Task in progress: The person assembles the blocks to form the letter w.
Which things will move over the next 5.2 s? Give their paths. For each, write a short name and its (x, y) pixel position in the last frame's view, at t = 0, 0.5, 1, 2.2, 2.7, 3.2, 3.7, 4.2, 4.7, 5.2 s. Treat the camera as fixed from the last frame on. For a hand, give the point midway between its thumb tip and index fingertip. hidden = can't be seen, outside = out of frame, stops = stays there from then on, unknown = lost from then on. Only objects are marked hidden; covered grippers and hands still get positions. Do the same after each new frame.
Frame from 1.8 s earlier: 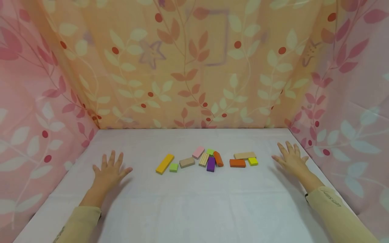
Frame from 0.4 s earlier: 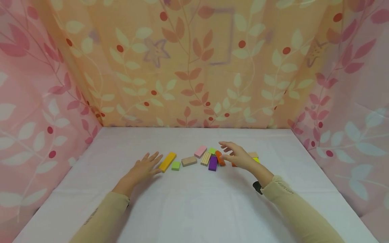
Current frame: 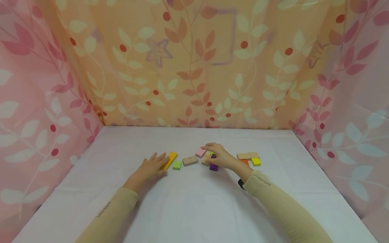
long yellow block: (170, 161) (170, 161) (170, 161) (170, 161) (170, 160) (168, 161) (172, 165) (189, 182) (189, 181) (192, 175)
left hand: (167, 166) (169, 166) (168, 165) (168, 166) (168, 167) (162, 170) (165, 172) (182, 179) (194, 195) (190, 183)
right hand: (202, 155) (193, 159) (193, 161) (184, 153) (186, 155) stops

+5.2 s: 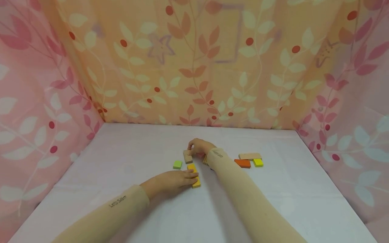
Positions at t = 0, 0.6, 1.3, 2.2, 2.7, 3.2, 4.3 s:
long yellow block: (193, 175) (192, 172) (192, 172) (192, 175) (192, 175) (192, 172) (184, 171)
green square block: (177, 165) (177, 165) (177, 165) (177, 165) (184, 164) (201, 173) (196, 185)
short plain wooden block: (188, 157) (188, 155) (188, 156) (187, 155) (186, 154) (188, 156) (180, 153)
left hand: (191, 184) (190, 182) (191, 183) (160, 176) (164, 169) (188, 164) (184, 162)
right hand: (188, 154) (188, 154) (187, 154) (177, 166) (184, 167) (202, 176) (196, 189)

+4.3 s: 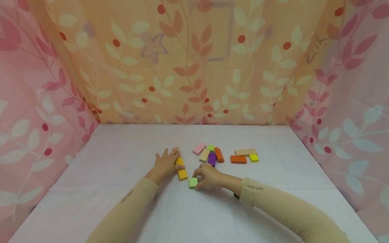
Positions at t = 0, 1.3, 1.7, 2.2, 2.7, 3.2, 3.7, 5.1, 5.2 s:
striped wooden block: (205, 155) (205, 155) (205, 155) (205, 155) (205, 155) (204, 156) (200, 160) (197, 171) (197, 172)
right hand: (193, 186) (189, 184) (201, 154) (204, 154) (204, 155) (202, 157) (200, 154) (196, 171) (196, 171)

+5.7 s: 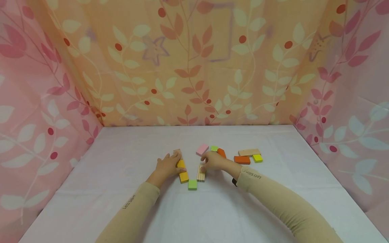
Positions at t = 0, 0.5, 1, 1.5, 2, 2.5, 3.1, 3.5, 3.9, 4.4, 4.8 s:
pink block: (202, 149) (202, 149) (201, 149) (200, 149) (202, 155) (202, 159) stops
right hand: (200, 167) (202, 145) (201, 150) (199, 148) (200, 151) (200, 157) (206, 150) (213, 150) (211, 150) (206, 150) (207, 150)

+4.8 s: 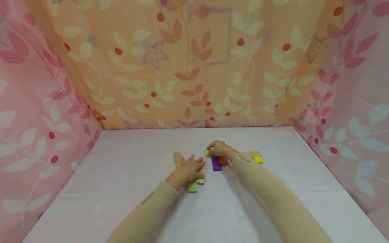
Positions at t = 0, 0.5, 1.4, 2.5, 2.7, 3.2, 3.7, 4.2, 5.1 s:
orange block: (223, 161) (223, 161) (222, 160) hidden hidden (228, 159) (228, 159) (229, 160) (224, 176)
right hand: (207, 152) (208, 153) (214, 164) (217, 161) (218, 162) (226, 157) (227, 160) (229, 157) (224, 180)

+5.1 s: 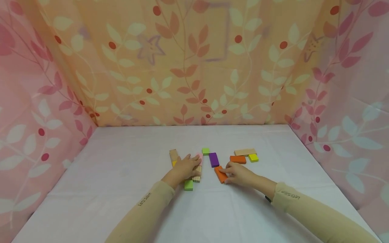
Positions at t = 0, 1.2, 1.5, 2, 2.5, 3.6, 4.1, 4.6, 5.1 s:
yellow square block: (253, 158) (253, 158) (253, 158) (254, 158) (256, 160) (253, 165) (241, 174) (232, 184) (230, 184)
left hand: (201, 168) (201, 168) (201, 168) (208, 166) (218, 168) (217, 168) unknown
right hand: (221, 177) (218, 177) (229, 169) (250, 160) (253, 163) (251, 167) (239, 177) (229, 188) (227, 187)

